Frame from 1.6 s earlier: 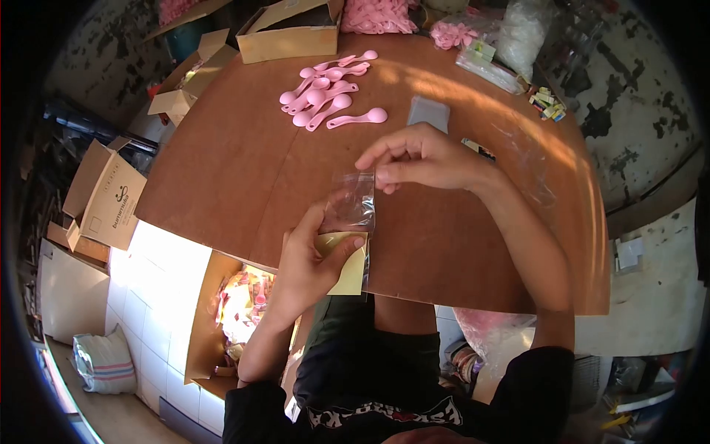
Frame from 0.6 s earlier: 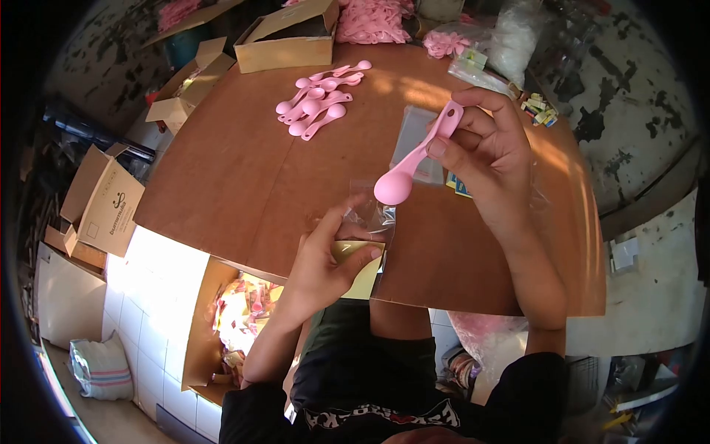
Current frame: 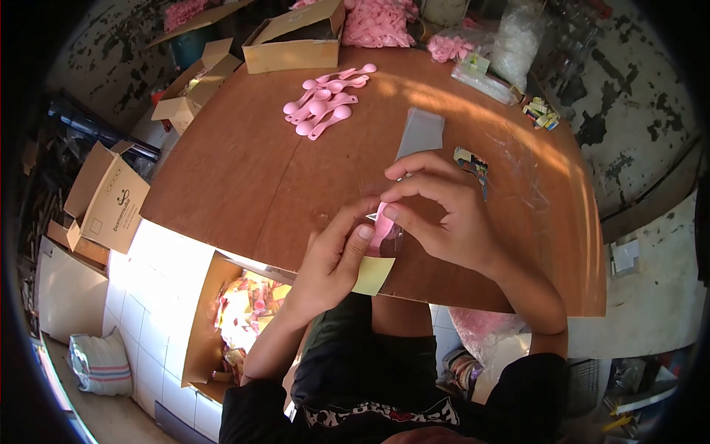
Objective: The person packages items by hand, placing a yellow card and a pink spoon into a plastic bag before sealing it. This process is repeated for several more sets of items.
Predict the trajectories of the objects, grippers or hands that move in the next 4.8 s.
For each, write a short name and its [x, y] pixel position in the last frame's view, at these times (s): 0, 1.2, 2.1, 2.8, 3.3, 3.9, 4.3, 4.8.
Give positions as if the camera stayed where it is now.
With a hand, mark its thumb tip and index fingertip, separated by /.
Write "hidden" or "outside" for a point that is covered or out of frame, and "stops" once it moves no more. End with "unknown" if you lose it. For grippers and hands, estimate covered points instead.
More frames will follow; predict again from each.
pink plastic spoon: [382, 226] [380, 240] [419, 214] [373, 216] [379, 224] [374, 233] [372, 233] [370, 229]
clear plastic bag: [379, 244] [374, 225] [424, 216] [371, 219] [381, 219] [377, 252] [373, 254] [372, 248]
yellow card: [373, 274] [368, 274] hidden [371, 240] [382, 257] [376, 283] [373, 279] [372, 272]
left hand: [368, 226]/[377, 200] [348, 236]/[352, 200] [381, 253]/[326, 170] [391, 246]/[382, 216] [359, 213]/[367, 202] [347, 225]/[357, 213] [335, 226]/[353, 222] [348, 243]/[349, 212]
right hand: [392, 209]/[394, 194] [599, 158]/[590, 153] [426, 201]/[423, 177] [400, 209]/[391, 200] [403, 217]/[397, 203] [411, 225]/[398, 219] [411, 229]/[395, 222] [397, 250]/[392, 221]

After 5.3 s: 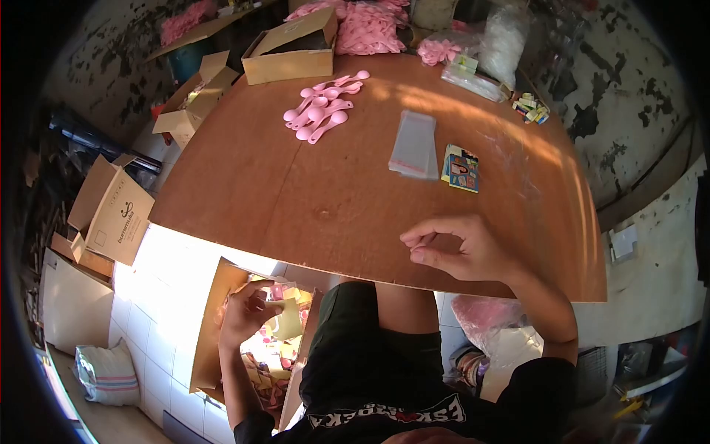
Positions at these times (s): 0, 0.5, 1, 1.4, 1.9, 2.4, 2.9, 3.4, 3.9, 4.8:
clear plastic bag: hidden [414, 147] [414, 147] [412, 147] [410, 143] [418, 136] [408, 155] [386, 169] [375, 179] [398, 198]
yellow card: [464, 170] [464, 170] [464, 170] [464, 170] [464, 170] [464, 170] [464, 170] [466, 158] [476, 149] [406, 202]
left hand: [280, 314]/[273, 287] [313, 334]/[307, 305] [347, 353]/[365, 316] [344, 348]/[365, 309] [391, 252]/[409, 222] [398, 197]/[405, 169] [388, 189]/[421, 148] [376, 181]/[372, 162] [368, 179]/[362, 162] [401, 209]/[406, 191]
right hand: [415, 260]/[405, 240] [413, 156]/[416, 151] [414, 161]/[417, 153] [418, 150]/[415, 148] [420, 156]/[418, 152] [435, 130]/[434, 129] [425, 179]/[420, 176] [473, 175]/[470, 161] [496, 160]/[497, 153] [433, 190]/[429, 177]

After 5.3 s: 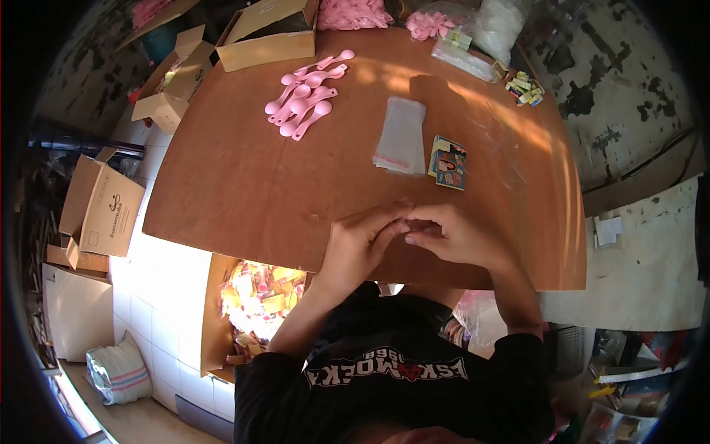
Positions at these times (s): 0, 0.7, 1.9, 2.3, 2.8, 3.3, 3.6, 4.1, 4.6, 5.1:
clear plastic bag: [402, 230] [303, 222] [338, 239] [346, 238] [339, 219] [397, 219] [407, 223] [391, 222] [397, 229] [396, 221]
yellow card: [361, 239] [319, 262] [344, 270] [347, 267] [343, 247] [376, 255] [377, 258] [369, 256] [375, 255] [375, 242]
pink plastic spoon: hidden hidden hidden hidden [390, 133] [453, 243] [424, 244] [441, 217] [421, 207] [411, 212]
pile of pink spoons: [305, 97] [308, 103] [323, 141] stops
left hand: [404, 228]/[405, 203] [309, 243]/[294, 216] [338, 265]/[326, 234] [349, 263]/[338, 229] [345, 232]/[329, 196] [392, 244]/[387, 202] [400, 251]/[409, 213] [377, 224]/[377, 216] [384, 230]/[385, 218] [398, 239]/[397, 208]
right hand: [407, 239]/[399, 227] [304, 52]/[321, 47] [317, 118]/[321, 98] [372, 143]/[365, 138] [402, 145]/[404, 134] [486, 224]/[474, 220] [440, 227]/[435, 222] [473, 208]/[463, 202] [438, 199]/[441, 183] [430, 210]/[435, 194]

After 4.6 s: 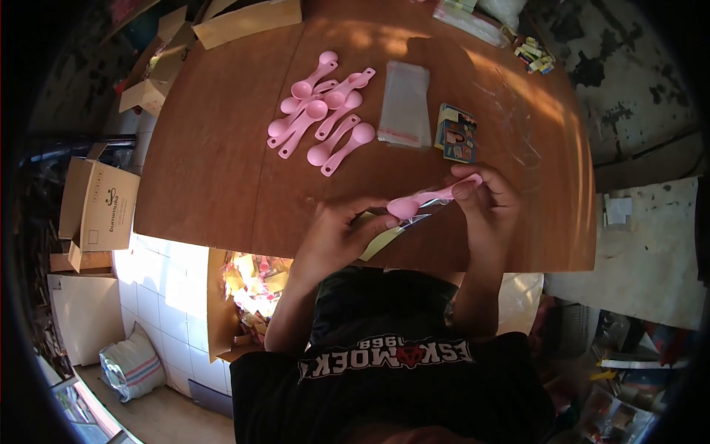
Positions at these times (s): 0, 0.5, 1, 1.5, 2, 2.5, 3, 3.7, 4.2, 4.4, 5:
clear plastic bag: [405, 220] [404, 212] [417, 210] [427, 214] [435, 177] [405, 210] [422, 236] [393, 218] [413, 191] [405, 189] [399, 193]
yellow card: [379, 238] [382, 226] [418, 226] [417, 237] [410, 242] [402, 248] hidden hidden hidden [403, 204] [397, 210]
pink plastic spoon: [433, 195] [422, 204] [427, 193] [433, 194] [445, 175] [411, 223] [418, 240] [392, 225] [417, 192] [412, 188] [410, 179]
left hand: [390, 219]/[391, 205] [406, 231]/[404, 195] [415, 207]/[416, 183] [424, 211]/[424, 180] [416, 210]/[401, 162] [398, 187]/[406, 174] [414, 217]/[426, 199] [372, 202]/[370, 188] [400, 191]/[389, 165] [407, 223]/[376, 153] [396, 210]/[386, 167]
right hand: [453, 187]/[456, 168] [445, 203]/[450, 183] [433, 191]/[435, 174] [444, 193]/[440, 174] [465, 163]/[463, 153] [424, 178]/[424, 162] [445, 207]/[449, 199] [535, 116]/[538, 111] [421, 193]/[419, 171] [428, 184]/[428, 173] [421, 185]/[417, 169]

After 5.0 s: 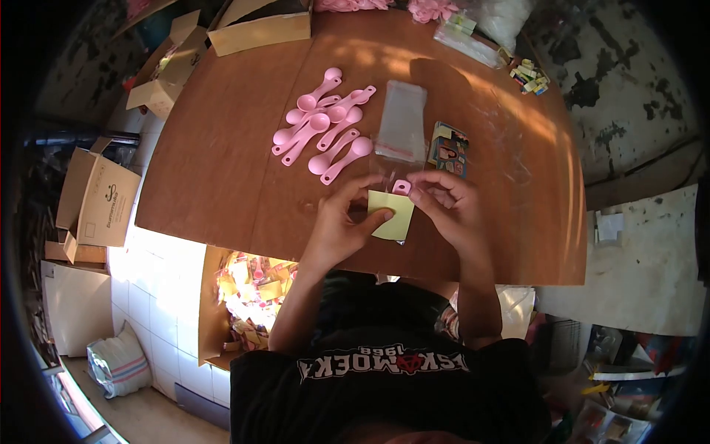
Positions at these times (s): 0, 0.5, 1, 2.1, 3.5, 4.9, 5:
clear plastic bag: [392, 200] [388, 201] [384, 221] [333, 279] hidden hidden hidden
yellow card: [389, 215] [386, 223] [383, 231] [331, 287] hidden hidden hidden
pink plastic spoon: [402, 188] [395, 195] [392, 199] [338, 265] hidden hidden hidden
clear plastic bag: [402, 120] [402, 120] [402, 120] [402, 120] [351, 206] [376, 212] [378, 197]
yellow card: [450, 150] [450, 150] [450, 150] [450, 150] [450, 150] [396, 249] [388, 256]
left hand: [389, 216]/[380, 177] [367, 192]/[370, 184] [362, 198]/[368, 189] [328, 292]/[329, 257] [374, 235]/[377, 220] [376, 213]/[377, 198] [377, 206]/[368, 177]
right hand: [411, 192]/[409, 178] [409, 193]/[405, 184] [412, 201]/[405, 195] [382, 247]/[376, 226] [426, 199]/[426, 186] [414, 218]/[405, 218] [410, 223]/[396, 222]

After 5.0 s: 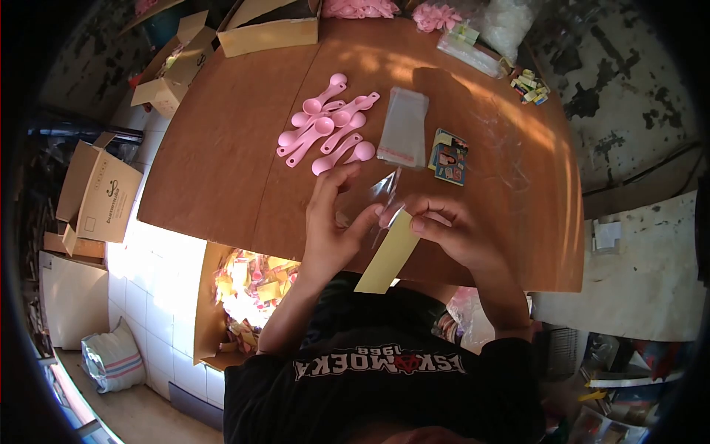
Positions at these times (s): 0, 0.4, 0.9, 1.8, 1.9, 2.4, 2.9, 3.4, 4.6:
clear plastic bag: [379, 200] [370, 188] [381, 209] [377, 206] [376, 207] [361, 213] [310, 205] [331, 204] [387, 205]
yellow card: [388, 252] [374, 231] [414, 169] [371, 237] [372, 236] [359, 242] [311, 239] [328, 239] [366, 239]
pink plastic spoon: [355, 107] [355, 107] [355, 107] [355, 107] [355, 107] [355, 107] [357, 106] [381, 100] [389, 181]
left hand: [378, 207]/[371, 178] [370, 213]/[380, 183] [375, 213]/[387, 205] [383, 215]/[387, 197] [384, 215]/[386, 193] [371, 217]/[364, 179] [318, 221]/[304, 190] [336, 223]/[324, 185] [374, 224]/[369, 187]
right hand: [410, 223]/[396, 222] [406, 206]/[396, 208] [455, 158]/[447, 153] [391, 217]/[382, 211] [391, 216]/[381, 209] [378, 209]/[365, 196] [378, 101]/[367, 86] [408, 98]/[404, 91] [405, 157]/[409, 142]

